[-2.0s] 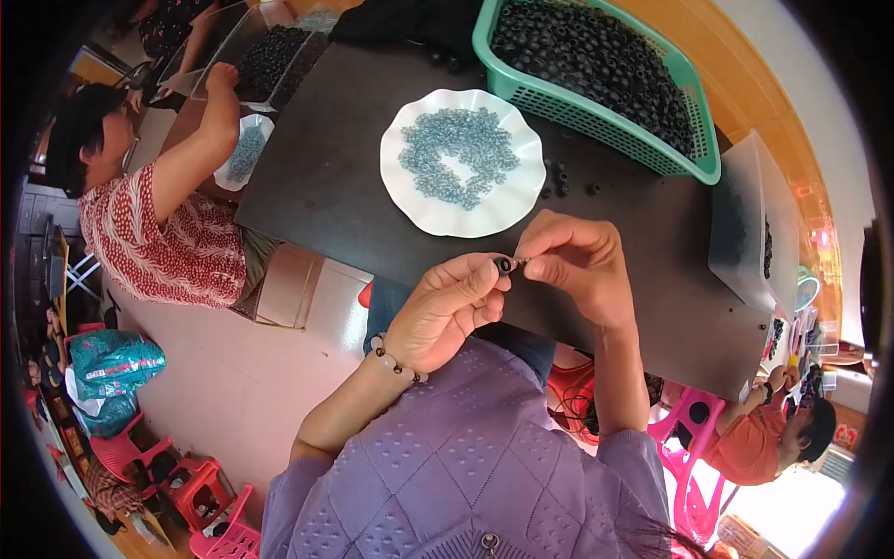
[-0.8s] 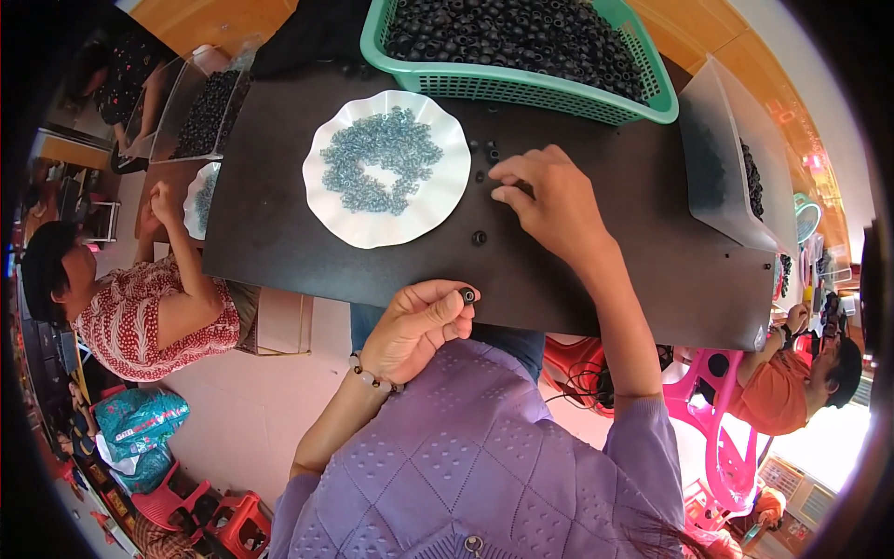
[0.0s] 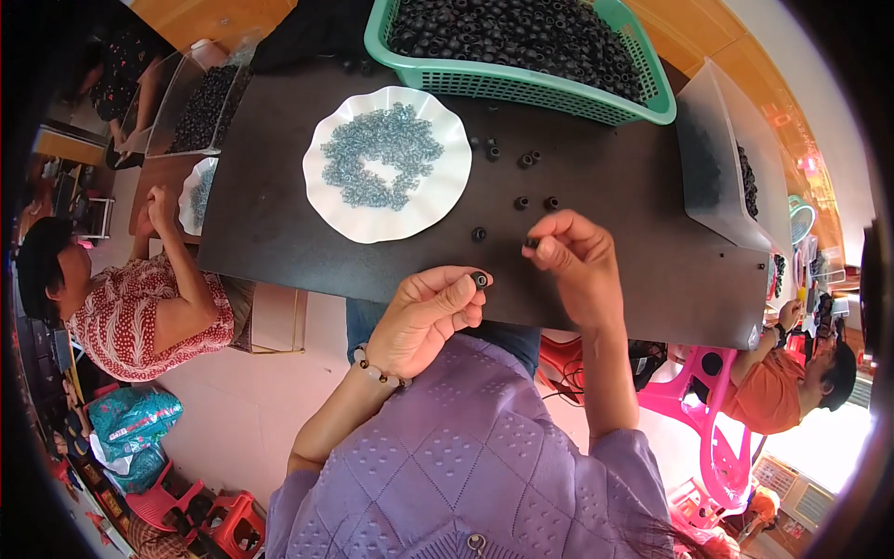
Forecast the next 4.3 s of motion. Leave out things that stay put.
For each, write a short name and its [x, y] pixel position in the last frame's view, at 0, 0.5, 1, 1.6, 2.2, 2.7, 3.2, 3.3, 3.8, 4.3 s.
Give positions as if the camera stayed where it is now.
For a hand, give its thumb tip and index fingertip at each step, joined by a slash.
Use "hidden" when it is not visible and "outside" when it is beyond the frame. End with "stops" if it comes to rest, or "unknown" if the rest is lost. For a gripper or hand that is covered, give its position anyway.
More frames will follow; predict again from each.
round black plastic bead: [479, 279] [494, 292] [495, 298] [498, 299] [505, 314] [529, 324] [540, 322] [539, 319] [533, 316] [530, 318]
small black plastic cap: [531, 243] [516, 297] [508, 301] [514, 305] [515, 320] [540, 327] [553, 327] [552, 322] [550, 321] [541, 322]
left hand: [460, 279]/[481, 277] [473, 294]/[493, 287] [478, 300]/[495, 291] [485, 302]/[500, 292] [498, 314]/[505, 305] [516, 319]/[524, 320] [527, 318]/[535, 319] [527, 320]/[534, 316] [523, 319]/[530, 314] [523, 321]/[526, 319]
right hand: [535, 241]/[533, 234] [522, 299]/[524, 291] [511, 307]/[514, 296] [520, 311]/[524, 296] [519, 321]/[513, 296] [543, 338]/[520, 307] [563, 324]/[550, 304] [558, 327]/[557, 313] [556, 324]/[552, 315] [544, 327]/[548, 317]

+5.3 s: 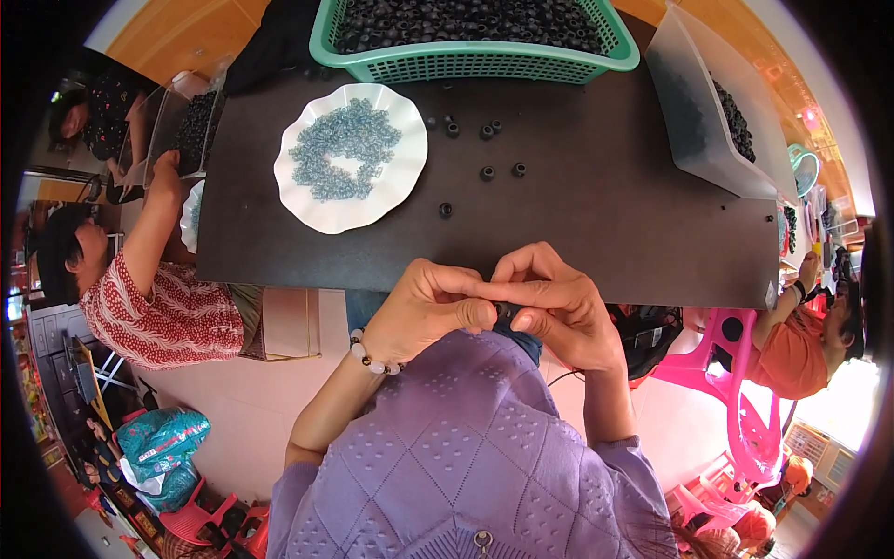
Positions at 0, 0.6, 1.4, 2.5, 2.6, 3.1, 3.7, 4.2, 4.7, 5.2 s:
round black plastic bead: [501, 310] [499, 312] hidden [557, 203] [583, 186] hidden hidden hidden hidden hidden
round black plastic bead: [518, 169] [518, 169] [518, 169] [518, 169] [518, 169] [518, 169] [517, 168] [454, 268] [409, 269] [373, 263]
left hand: [493, 312]/[503, 303] [488, 310]/[500, 307] [504, 339]/[510, 326] [466, 246]/[489, 247] [459, 245]/[482, 246] [415, 249]/[440, 242] [418, 249]/[445, 242] [444, 270]/[465, 265] [400, 269]/[422, 262] [369, 263]/[393, 258]
right hand: [513, 328]/[493, 279] [507, 326]/[484, 297] [498, 343]/[493, 324] [548, 222]/[545, 196] [579, 198]/[577, 173] [740, 112]/[742, 103] [527, 179]/[527, 159] [470, 280]/[451, 238] [422, 238]/[404, 219] [369, 153]/[359, 152]

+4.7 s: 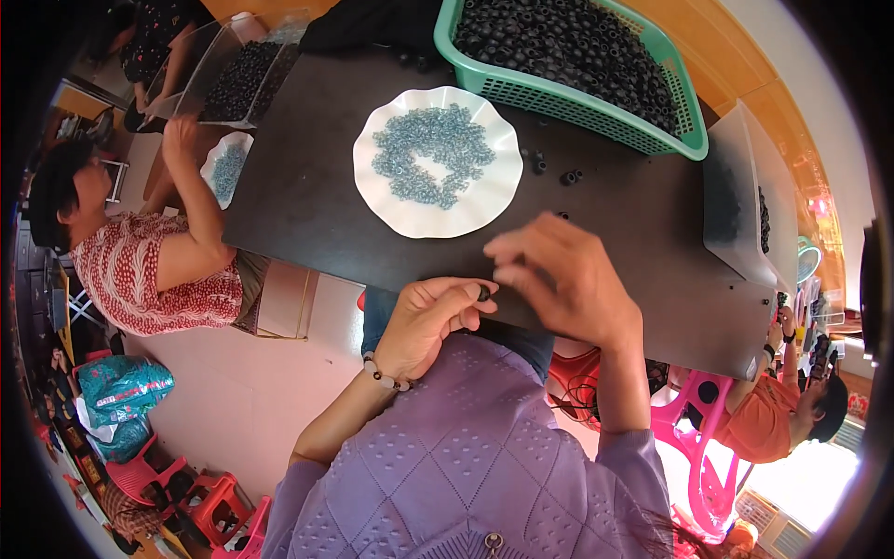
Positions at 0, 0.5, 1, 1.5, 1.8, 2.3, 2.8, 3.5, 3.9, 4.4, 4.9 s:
round black plastic bead: [483, 292] [449, 278] [440, 275] [443, 271] [441, 272] [494, 283] [518, 300] [531, 326] [518, 313] [495, 282] [497, 280]
tiny clear blue ring: hidden hidden hidden hidden [429, 149] [497, 284] [521, 300] hidden hidden hidden hidden
left hand: [471, 289]/[490, 286] [440, 277]/[463, 277] [435, 277]/[455, 270] [439, 280]/[457, 263] [433, 277]/[461, 262] [476, 283]/[502, 277] [497, 301]/[519, 297] [509, 318]/[529, 325] [503, 308]/[523, 310] [481, 278]/[498, 285] [483, 277]/[497, 285]
right hand: [510, 269]/[502, 247] [459, 164]/[448, 159] [460, 154]/[449, 150] [444, 163]/[435, 159] [468, 164]/[454, 156] [509, 297]/[506, 281] [539, 309]/[535, 294] [539, 337]/[538, 312] [548, 307]/[546, 281] [596, 230]/[595, 218] [578, 224]/[575, 213]

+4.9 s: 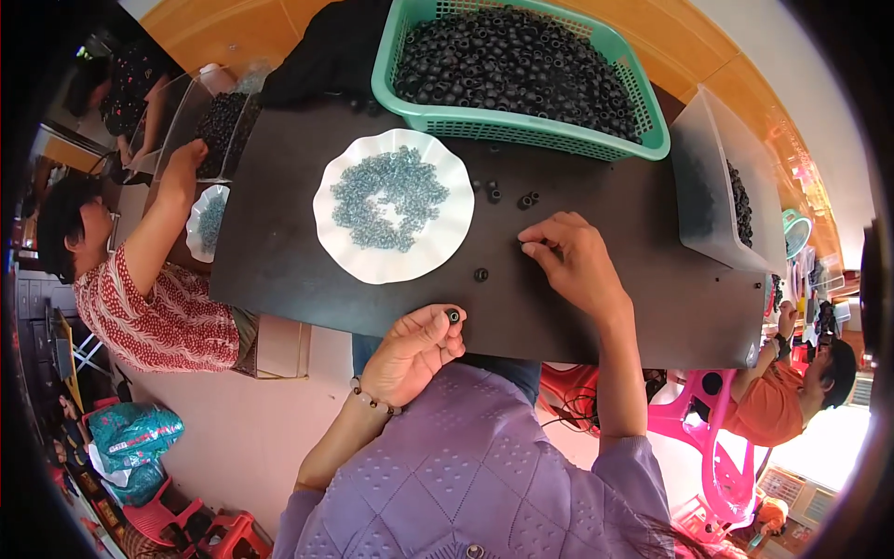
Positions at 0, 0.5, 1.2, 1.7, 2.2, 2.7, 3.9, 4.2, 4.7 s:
handful of black beads: hidden hidden hidden hidden hidden hidden [573, 84] [578, 85] [604, 93]
right hand: [535, 247]/[530, 237] [473, 234]/[466, 227] [492, 282]/[493, 258] [528, 189]/[522, 175] [592, 79]/[593, 73] [562, 88]/[575, 56] [549, 83]/[579, 98] [555, 85]/[580, 100] [577, 87]/[596, 110]

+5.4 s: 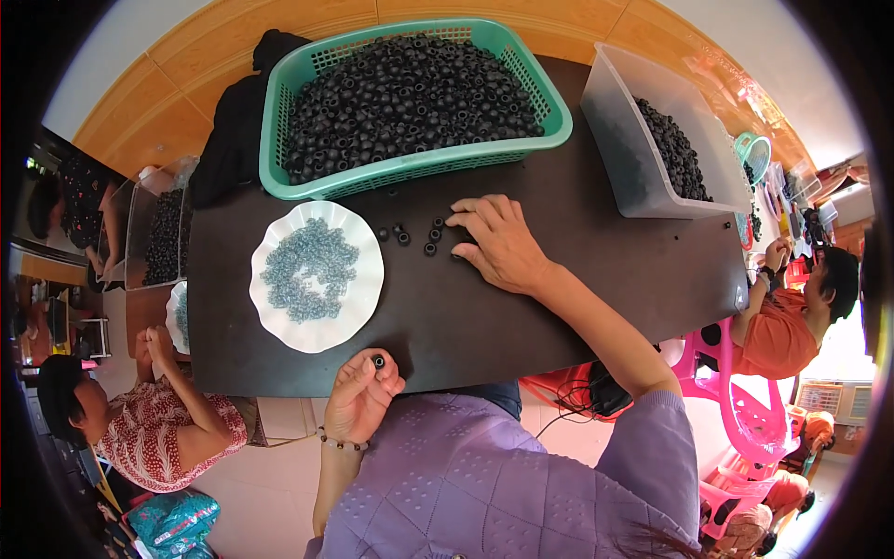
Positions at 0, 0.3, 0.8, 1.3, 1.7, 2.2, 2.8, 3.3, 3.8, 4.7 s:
round black plastic bead: [379, 362] [377, 361] [378, 361] [378, 359] [379, 360] [377, 358] [377, 359] [373, 357] [386, 354] [430, 361]
handful of black beads: [465, 235] [485, 243] stops
small black plastic cap: hidden hidden hidden hidden [502, 291] [479, 306] [518, 284] [515, 277] [525, 272] [515, 322]
left hand: [367, 362]/[382, 364] [365, 359]/[381, 363] [365, 360]/[382, 363] [366, 359]/[381, 363] [367, 358]/[382, 363] [365, 358]/[381, 361] [366, 358]/[380, 361] [363, 357]/[380, 352] [374, 359]/[391, 352] [415, 363]/[436, 356]
right hand: [462, 247]/[458, 224] [488, 217]/[465, 200] [501, 216]/[473, 210] [525, 253]/[527, 245] [508, 256]/[512, 248] [477, 314]/[486, 299] [519, 294]/[521, 272] [523, 285]/[526, 269] [529, 278]/[528, 270] [522, 328]/[521, 318]

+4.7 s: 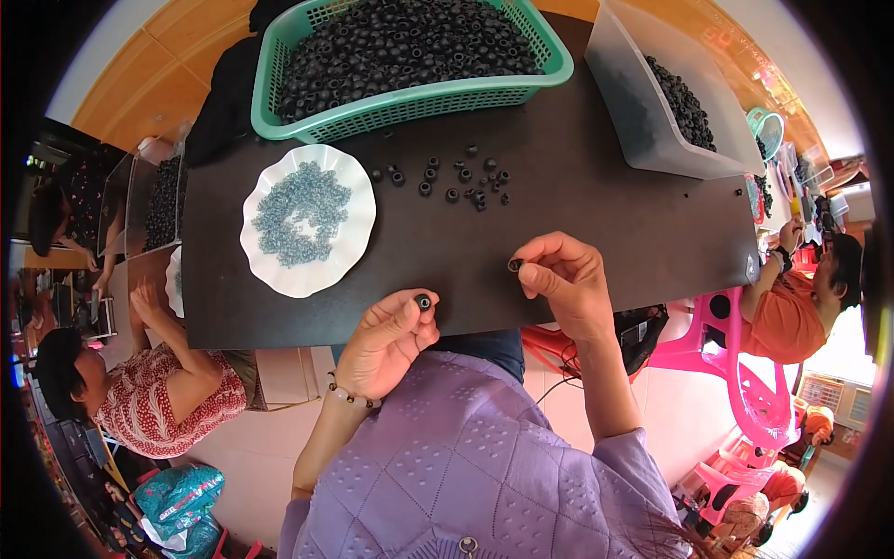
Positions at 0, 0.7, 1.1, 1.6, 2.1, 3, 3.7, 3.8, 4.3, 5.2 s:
round black plastic bead: [423, 302] [450, 289] [468, 286] [476, 297] [474, 299] [477, 309] [488, 322] [488, 320] [498, 329] [508, 341]
small black plastic cap: [515, 264] [508, 257] [513, 277] [490, 302] [483, 302] [485, 312] [497, 322] [496, 320] [503, 331] [510, 343]
left hand: [407, 303]/[430, 297] [434, 288]/[456, 288] [452, 285]/[473, 282] [458, 297]/[476, 288] [456, 300]/[471, 292] [461, 308]/[477, 302] [472, 320]/[488, 323] [469, 318]/[488, 324] [488, 328]/[498, 320] [499, 344]/[507, 335]
right hand: [523, 266]/[522, 256] [513, 259]/[512, 247] [519, 281]/[521, 266] [496, 305]/[497, 290] [493, 302]/[490, 290] [496, 314]/[494, 301] [500, 334]/[473, 307] [501, 334]/[475, 310] [506, 340]/[478, 306] [514, 355]/[485, 331]

